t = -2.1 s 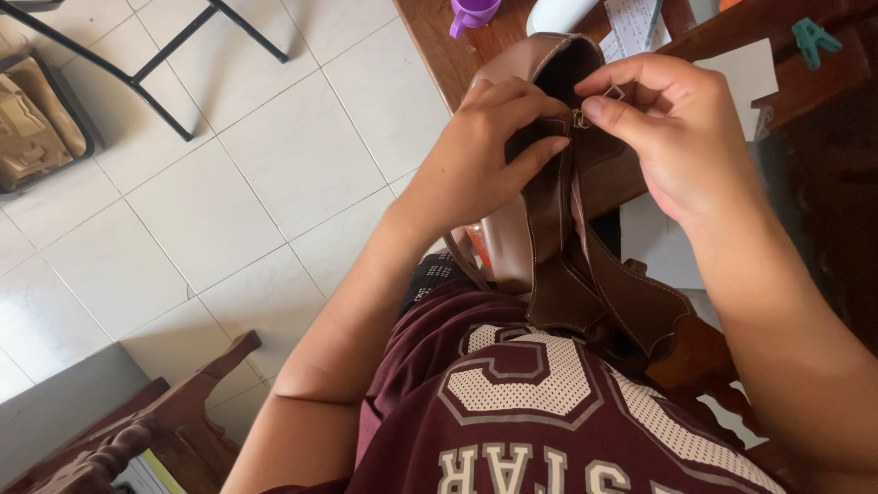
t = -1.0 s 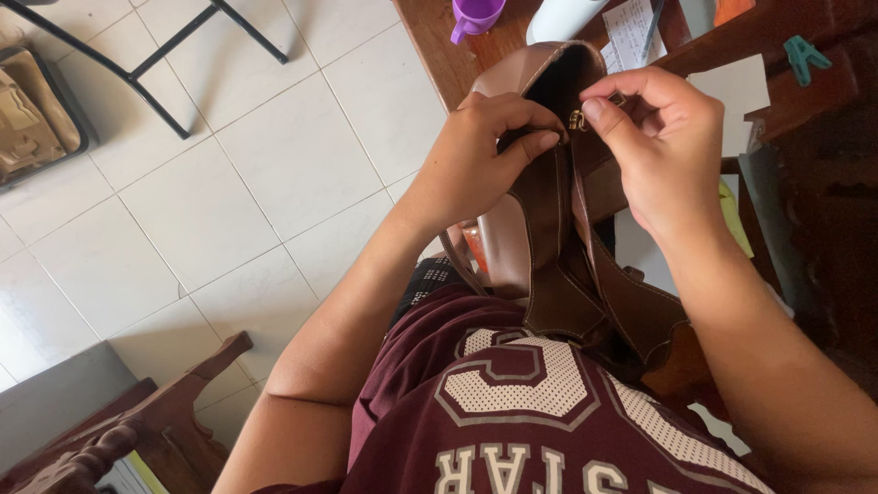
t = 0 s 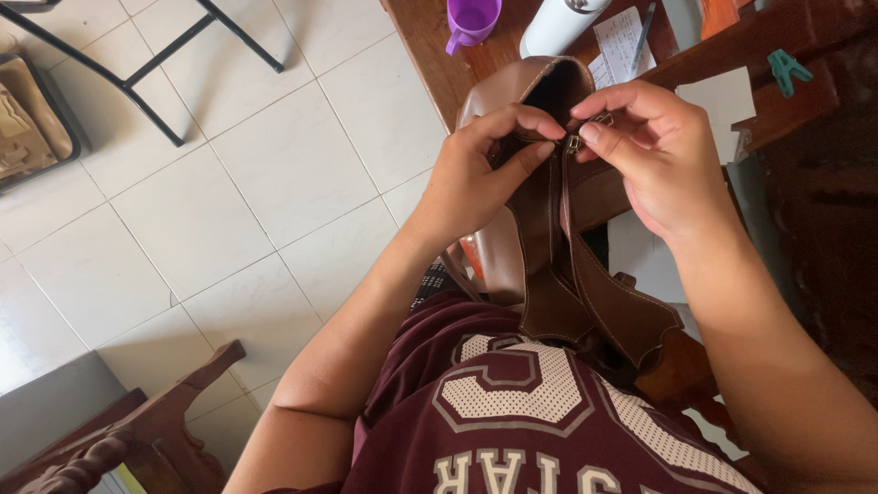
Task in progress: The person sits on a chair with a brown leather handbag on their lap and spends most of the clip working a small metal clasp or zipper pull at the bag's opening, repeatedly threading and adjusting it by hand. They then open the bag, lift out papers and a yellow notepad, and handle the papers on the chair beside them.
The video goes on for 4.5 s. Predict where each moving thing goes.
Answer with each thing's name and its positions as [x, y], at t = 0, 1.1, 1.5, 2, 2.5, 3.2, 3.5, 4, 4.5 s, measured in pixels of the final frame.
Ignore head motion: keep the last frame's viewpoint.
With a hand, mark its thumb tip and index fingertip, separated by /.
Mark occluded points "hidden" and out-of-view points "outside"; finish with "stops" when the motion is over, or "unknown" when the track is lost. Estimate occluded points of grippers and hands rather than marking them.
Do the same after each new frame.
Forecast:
left hand: [548, 150]/[556, 130] [543, 157]/[545, 121] [544, 161]/[546, 137] [537, 164]/[540, 146] [540, 163]/[538, 142] [561, 162]/[558, 145] [555, 154]/[558, 140] [559, 152]/[555, 138] [557, 142]/[563, 136]
right hand: [587, 130]/[580, 112] [592, 141]/[574, 124] [584, 161]/[581, 135] [594, 159]/[591, 126] [594, 148]/[585, 131] [595, 142]/[591, 126] [593, 138]/[589, 121] [591, 137]/[589, 124] [582, 144]/[587, 139]

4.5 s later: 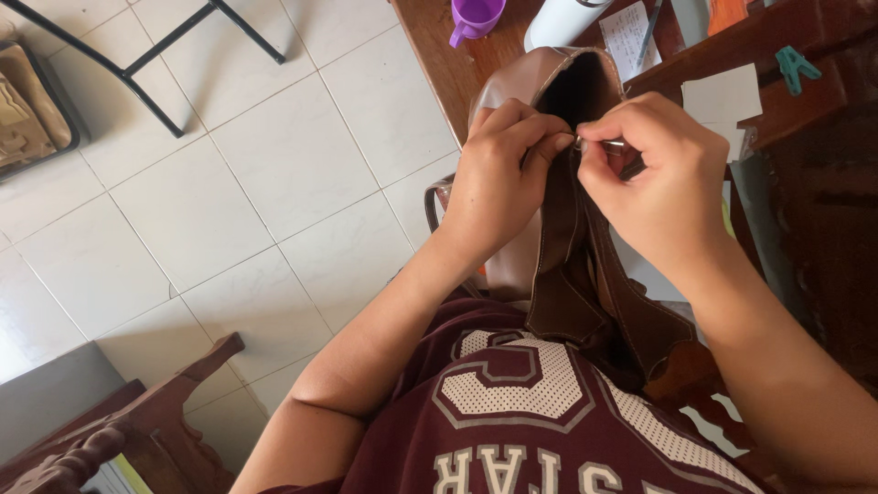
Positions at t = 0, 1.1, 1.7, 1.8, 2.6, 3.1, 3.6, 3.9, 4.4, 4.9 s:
brown leather handbag: [558, 217] [562, 222] [569, 222] [572, 222] [573, 226] [570, 219] [565, 216] [570, 222] stops
left hand: [561, 135]/[567, 129] [562, 125]/[557, 123] [574, 116]/[564, 119] [574, 116]/[564, 119] [570, 113]/[562, 120] [573, 105]/[568, 107] [569, 102]/[559, 101] [568, 106]/[563, 104] [568, 103]/[565, 99] [554, 122]/[554, 116]
right hand: [587, 137]/[592, 132] [580, 133]/[588, 128] [599, 104]/[602, 103] [596, 94]/[604, 99] [588, 104]/[597, 103] [587, 96]/[600, 87] [583, 91]/[607, 93] [582, 99]/[606, 92] [579, 98]/[612, 91] [565, 122]/[594, 102]

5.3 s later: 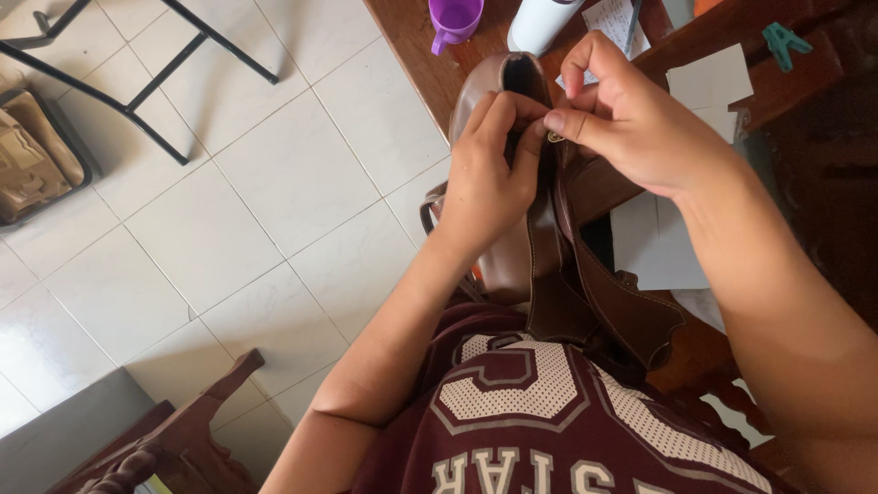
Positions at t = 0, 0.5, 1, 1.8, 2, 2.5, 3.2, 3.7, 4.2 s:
brown leather handbag: [549, 220] [546, 217] [546, 216] [543, 221] [546, 222] [563, 226] [567, 237] [562, 241] [570, 241]
left hand: [542, 124]/[539, 116] [539, 158]/[542, 108] [531, 155]/[538, 117] [529, 160]/[528, 135] [533, 154]/[531, 137] [552, 159]/[539, 141] [541, 170]/[544, 152] [515, 182]/[520, 165] [528, 180]/[539, 171]
right hand: [554, 123]/[574, 101] [549, 120]/[573, 100] [558, 114]/[576, 104] [575, 120]/[578, 106] [582, 126]/[580, 99] [591, 134]/[589, 76] [591, 142]/[567, 102] [598, 149]/[588, 132] [609, 141]/[589, 130]

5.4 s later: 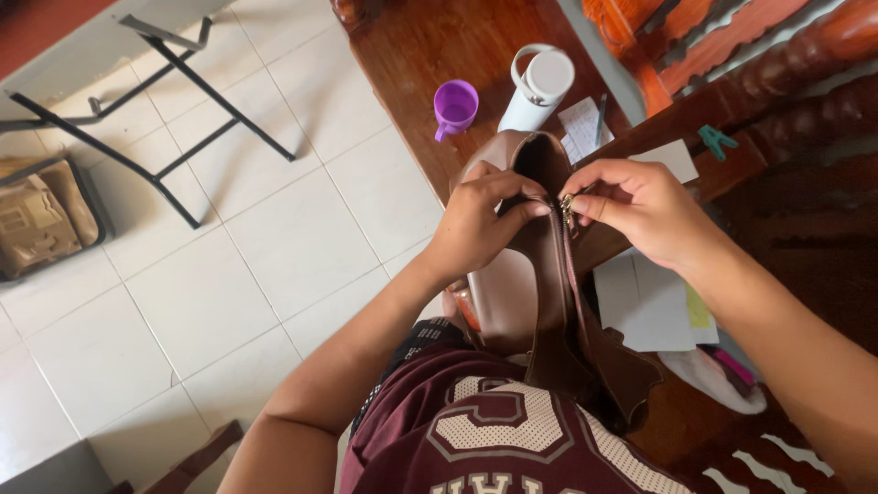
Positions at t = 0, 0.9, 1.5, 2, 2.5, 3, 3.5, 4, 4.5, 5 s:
brown leather handbag: [543, 272] [534, 258] [533, 259] [531, 261] [532, 266] [532, 264] [529, 265] [529, 265] [531, 258] [532, 257]
left hand: [543, 214]/[543, 197] [546, 217]/[541, 198] [548, 216]/[549, 198] [541, 232]/[538, 215] [531, 236]/[531, 221] [524, 233]/[536, 218] [526, 231]/[538, 214] [521, 235]/[529, 221] [537, 211]/[544, 195] [550, 208]/[537, 182]
right hand: [578, 205]/[567, 197] [584, 204]/[580, 185] [582, 205]/[587, 190] stops

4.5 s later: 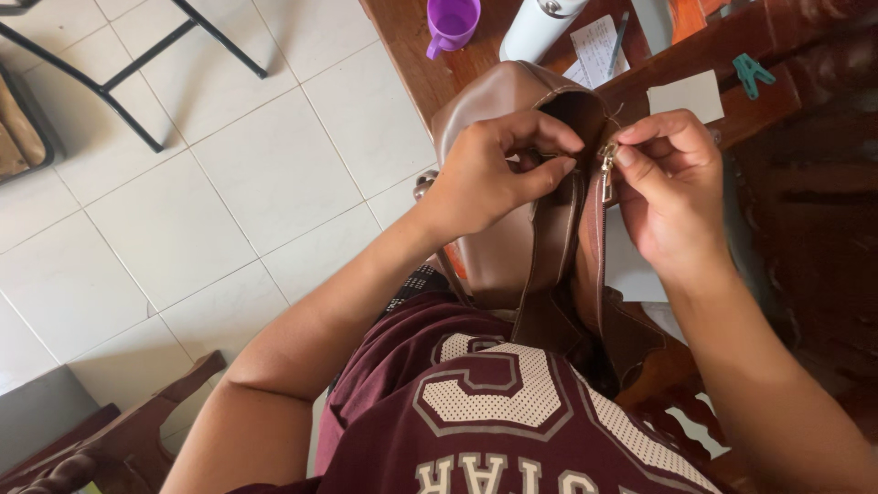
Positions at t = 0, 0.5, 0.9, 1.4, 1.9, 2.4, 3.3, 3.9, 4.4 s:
brown leather handbag: [549, 222] [551, 222] [553, 233] [550, 236] [545, 235] [542, 229] [545, 243] [543, 232] [543, 249]
left hand: [562, 167]/[572, 147] [580, 164]/[568, 132] [579, 172]/[556, 158] [555, 200]/[570, 168] [554, 191]/[557, 175] [555, 183]/[558, 170] [568, 196]/[563, 178] [557, 185]/[554, 168] [570, 205]/[566, 165]
right hand: [623, 153]/[634, 146] [617, 148]/[632, 148] [619, 163]/[631, 158] [622, 181]/[637, 175] [608, 181]/[604, 176] [577, 181]/[583, 167] [588, 192]/[592, 185] [574, 179]/[580, 168] [593, 179]/[592, 176]

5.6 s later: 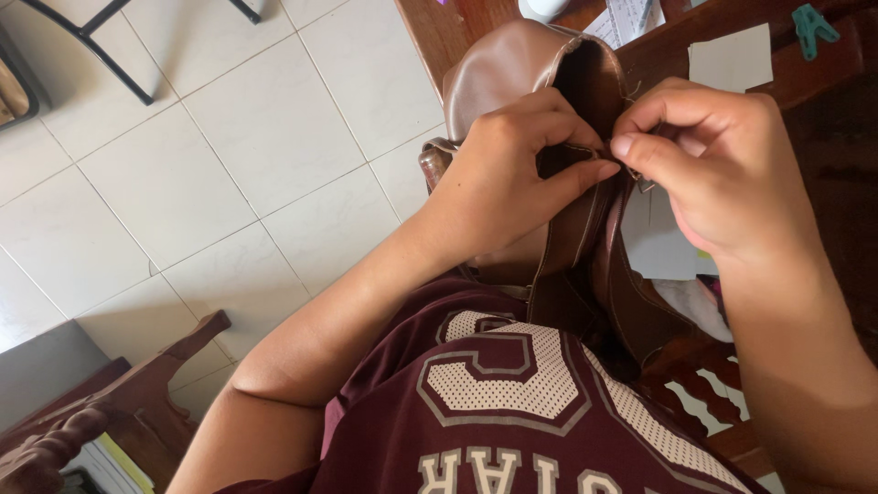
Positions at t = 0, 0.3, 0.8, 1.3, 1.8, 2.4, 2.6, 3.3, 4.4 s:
left hand: [607, 171]/[595, 148] [593, 168]/[594, 112] [594, 159]/[587, 129] [591, 161]/[592, 138] [588, 160]/[588, 141] [590, 160]/[587, 146] [588, 164]/[586, 147] [576, 152]/[580, 140] [561, 132]/[563, 124]
right hand: [620, 146]/[618, 148] [629, 140]/[622, 140] [621, 141]/[614, 137] [645, 145]/[652, 126] [634, 143]/[638, 135] [626, 136]/[626, 130] [634, 143]/[622, 135] [622, 134]/[616, 130] [589, 135]/[592, 132]

